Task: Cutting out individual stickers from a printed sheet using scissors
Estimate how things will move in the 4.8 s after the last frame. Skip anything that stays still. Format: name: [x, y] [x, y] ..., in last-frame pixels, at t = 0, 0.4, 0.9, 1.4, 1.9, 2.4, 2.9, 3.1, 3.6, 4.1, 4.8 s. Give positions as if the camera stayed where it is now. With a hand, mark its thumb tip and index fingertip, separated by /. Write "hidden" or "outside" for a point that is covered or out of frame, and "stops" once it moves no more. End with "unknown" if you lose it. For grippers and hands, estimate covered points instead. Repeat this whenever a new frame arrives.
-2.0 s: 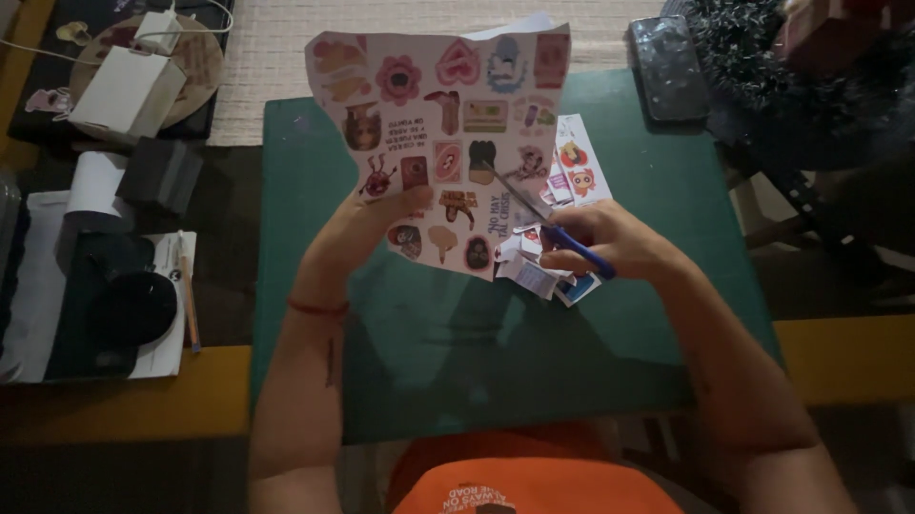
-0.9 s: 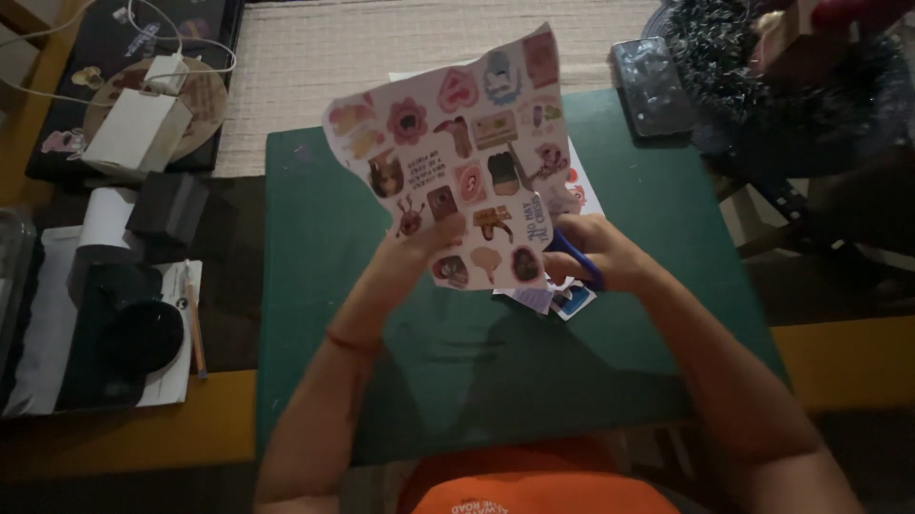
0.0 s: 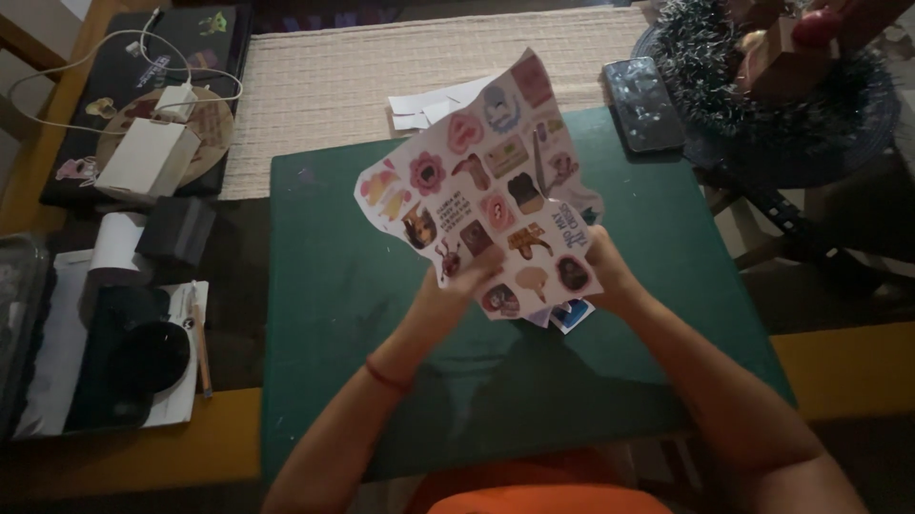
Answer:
printed sticker sheet: [482, 200] [480, 201] [486, 203] [480, 200] [484, 204] [492, 201] [536, 228] [548, 235] [568, 246] [542, 228] [519, 239]
blue-handled scissors: [545, 174] [540, 176] [546, 178] [549, 185] [554, 197] [573, 215] [592, 179] [590, 179] [587, 179] [583, 179] [594, 203]
left hand: [499, 259]/[502, 230] [501, 257]/[502, 231] [504, 259]/[502, 220] [506, 263]/[507, 227] [509, 260]/[516, 230] [460, 222]/[481, 219] [507, 265]/[520, 259] [527, 287]/[538, 272] [539, 298]/[560, 294] [506, 272]/[532, 274] [483, 266]/[501, 266]
right hand: [534, 269]/[532, 259] [530, 272]/[534, 268] [537, 272]/[548, 270] [544, 267]/[554, 263] [538, 259]/[542, 244] [550, 252]/[558, 242] [568, 256]/[566, 223] [570, 253]/[572, 226] [570, 253]/[577, 238] [562, 239]/[572, 234] [566, 231]/[585, 236]

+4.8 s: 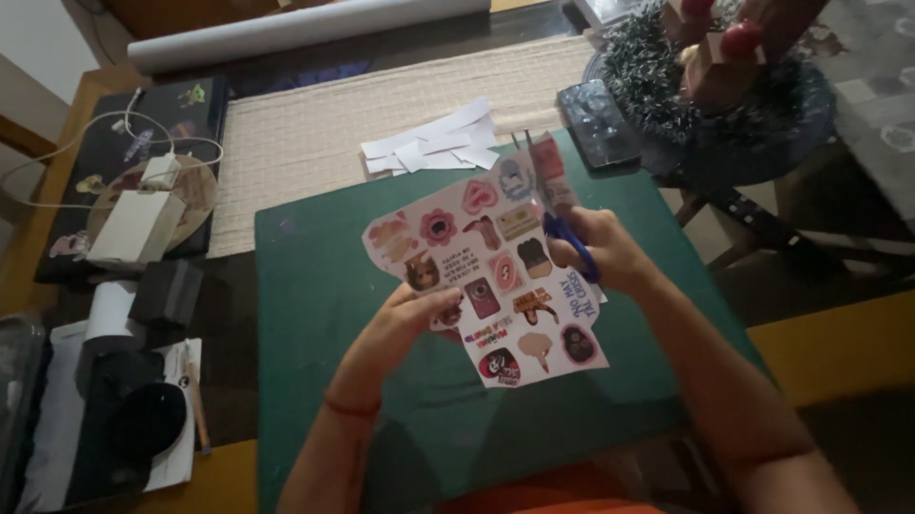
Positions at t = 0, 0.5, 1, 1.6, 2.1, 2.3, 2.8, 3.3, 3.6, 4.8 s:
printed sticker sheet: [489, 263] [482, 256] [378, 204] [387, 204] [385, 201] [362, 196] [367, 192] [380, 198] [385, 199] [419, 209]
blue-handled scissors: [553, 221] [559, 218] [588, 203] [551, 215] [551, 222] [537, 264] [525, 270] [527, 266] [525, 263] [534, 254]
sticker strip with teal figure: hidden hidden [547, 219] [531, 199] [549, 198] [555, 216] stops
left hand: [457, 293]/[476, 290] [458, 278]/[457, 303] [370, 240]/[380, 261] [375, 238]/[388, 256] [377, 237]/[389, 255] [354, 239]/[370, 258] [362, 236]/[381, 255] [375, 245]/[389, 267] [382, 241]/[399, 258] [421, 247]/[440, 264]
right hand: [531, 251]/[550, 253] [541, 241]/[561, 249] [556, 206]/[567, 206] [563, 251]/[552, 203] [537, 257]/[544, 234] [525, 298]/[533, 277] [517, 309]/[528, 296] [518, 305]/[524, 291] [516, 301]/[526, 288] [505, 275]/[516, 278]

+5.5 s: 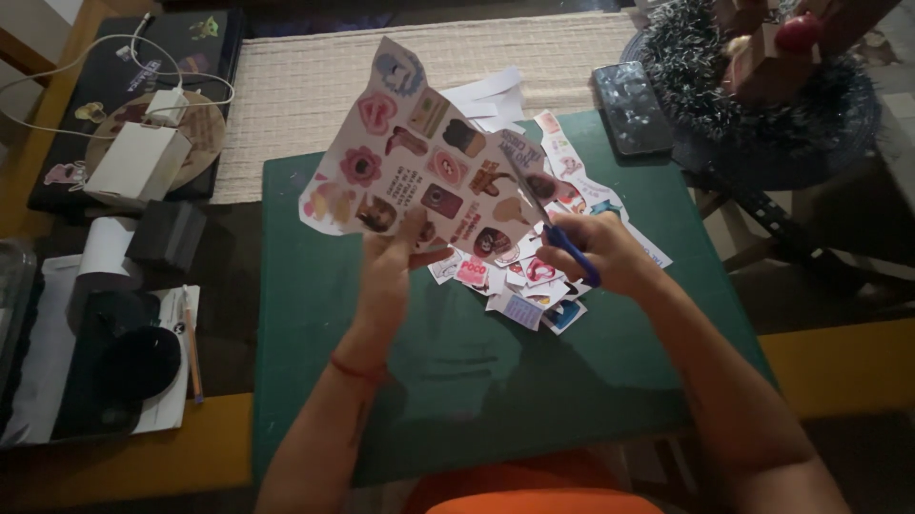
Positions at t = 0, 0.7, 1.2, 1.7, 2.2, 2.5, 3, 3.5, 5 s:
printed sticker sheet: [426, 164] [421, 176] [417, 186] [423, 190] [435, 191] [437, 187] [452, 191] stops
blue-handled scissors: [552, 231] [539, 251] [539, 255] [535, 267] [528, 265] [529, 262] [525, 266] [535, 262] [543, 260]
left hand: [421, 207]/[434, 204] [414, 197]/[429, 210] [410, 198]/[425, 210] [407, 186]/[415, 208] [414, 206]/[418, 228] [407, 211]/[416, 237] [419, 217]/[427, 238] [437, 204]/[428, 240] [436, 218]/[432, 255]
right hand: [534, 259]/[547, 262] [530, 282]/[535, 275] [532, 289]/[541, 282] [531, 298]/[540, 291] [518, 298]/[530, 292] [520, 298]/[533, 296] [517, 301]/[527, 297] [513, 293]/[525, 294] [517, 278]/[532, 287]

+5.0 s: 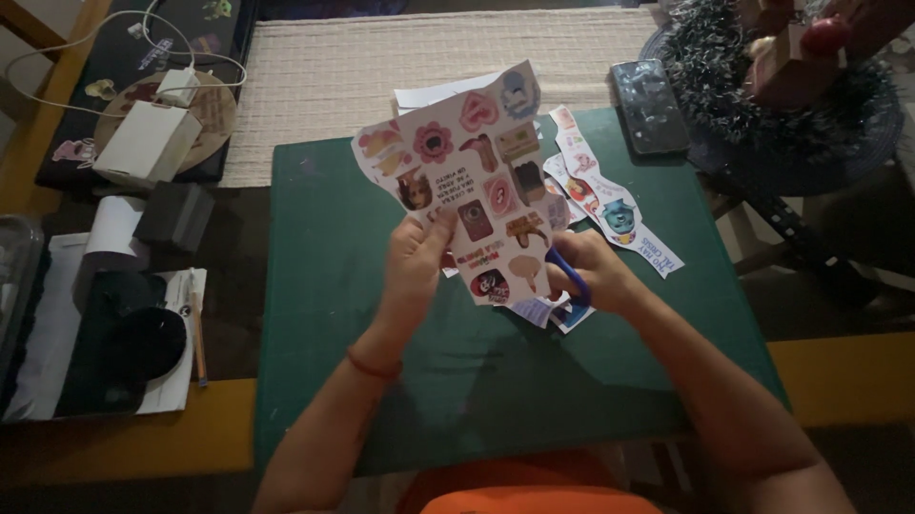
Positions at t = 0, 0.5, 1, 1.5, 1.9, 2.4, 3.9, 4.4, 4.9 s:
printed sticker sheet: [463, 181] [460, 179] [456, 180] [466, 169] [486, 191] [499, 195] [521, 217] [522, 239] [536, 249]
blue-handled scissors: [553, 254] [549, 251] [539, 246] [544, 243] [550, 241] [560, 244] [564, 211] [550, 204] [548, 196]
left hand: [446, 208]/[440, 245] [446, 197]/[450, 217] [438, 179]/[443, 195] [454, 194]/[470, 213] [467, 215]/[485, 239] [482, 216]/[499, 254] [516, 237]/[529, 267] [488, 225]/[492, 234] [488, 251]/[493, 237]
right hand: [526, 272]/[541, 282] [520, 270]/[547, 287] [521, 272]/[544, 282] [523, 266]/[543, 277] [521, 272]/[539, 274] [520, 269]/[535, 261] [536, 293]/[537, 238] [572, 260]/[544, 244] [588, 270]/[565, 257]

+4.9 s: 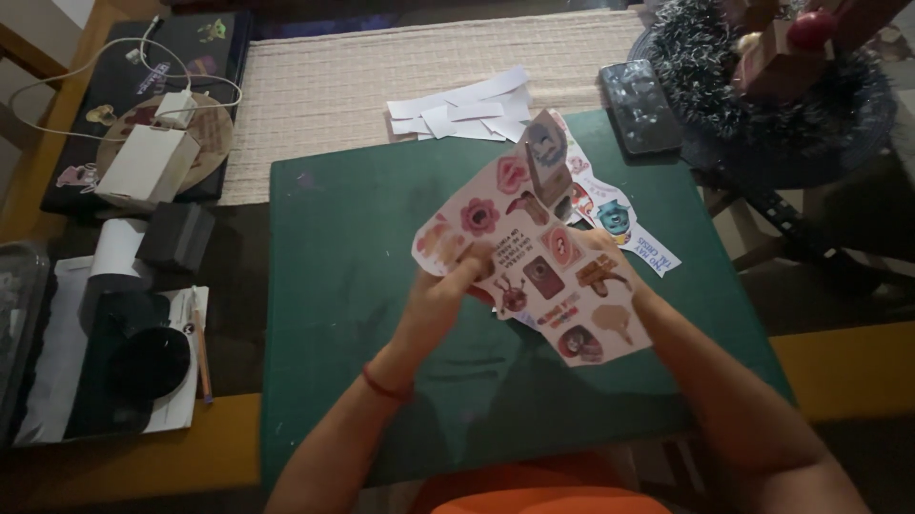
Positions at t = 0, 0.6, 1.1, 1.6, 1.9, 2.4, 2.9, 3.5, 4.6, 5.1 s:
printed sticker sheet: [529, 253] [568, 253] [563, 250] [535, 250] [531, 254] [537, 259] [558, 262] [584, 232] [507, 219] [520, 250]
blue-handled scissors: [540, 200] [541, 182] [533, 178] [544, 192] [548, 205] [548, 199] [592, 220] [624, 200] [643, 186] [586, 213]
sticker strip with blue lettering and dark portrait: hidden hidden hidden hidden hidden hidden hidden hidden [621, 186] [635, 212]
left hand: [481, 256]/[486, 243] [527, 285]/[529, 302] [518, 272]/[528, 278] [482, 254]/[488, 243] [487, 248]/[498, 250] [497, 243]/[503, 259] [521, 239]/[520, 261] [557, 211]/[547, 220] [464, 215]/[464, 228] [483, 225]/[485, 247]
right hand: [583, 272]/[560, 259] [599, 301]/[581, 289] [599, 306]/[584, 294] [606, 308]/[595, 296] [606, 312]/[597, 301] [573, 261]/[568, 252] [585, 255]/[588, 252] [618, 222]/[613, 224] [605, 198]/[613, 189] [562, 248]/[556, 234]

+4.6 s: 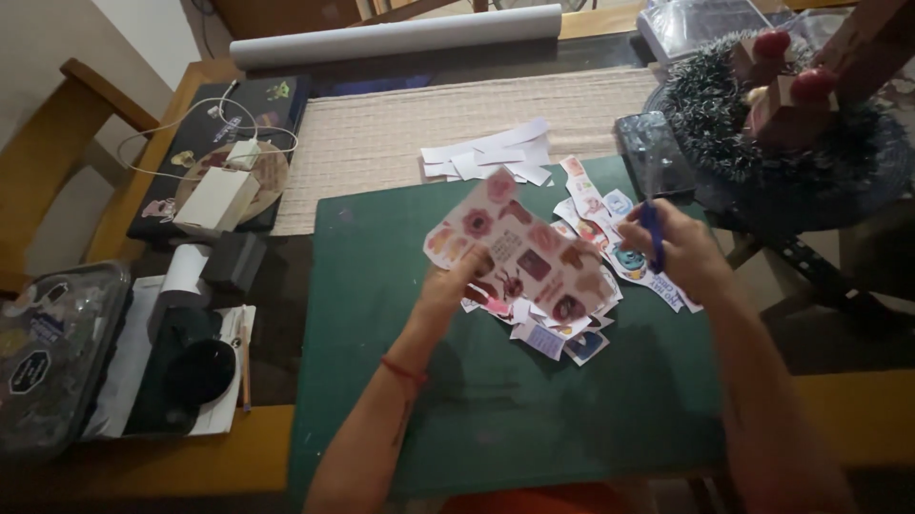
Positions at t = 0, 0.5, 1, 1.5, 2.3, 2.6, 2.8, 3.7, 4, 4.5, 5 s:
printed sticker sheet: [522, 250] [533, 278] [537, 240] [410, 183] [432, 189] [447, 193] [451, 195] [456, 207] [455, 203] [454, 197] [478, 200]
blue-handled scissors: [650, 221] [593, 244] [599, 239] [550, 296] [549, 296] [546, 296] [547, 292] stops
sticker strip with blue lettering and dark portrait: [629, 221] [641, 245] stops
left hand: [482, 245]/[483, 258] [500, 254]/[502, 275] [520, 265]/[516, 278] [428, 227]/[437, 242] [451, 235]/[458, 248] [462, 240]/[467, 252] [470, 241]/[475, 258] [485, 254]/[494, 270] [481, 250]/[486, 265] [470, 241]/[477, 257] [477, 247]/[480, 262]
right hand: [614, 232]/[622, 224] [571, 275]/[566, 263] [570, 262]/[578, 266] [537, 327]/[541, 317] [538, 334]/[550, 322] [533, 335]/[544, 323] [529, 329]/[542, 321] [533, 308]/[546, 311] [536, 307]/[550, 311] [540, 311]/[553, 313] [540, 319]/[553, 316]

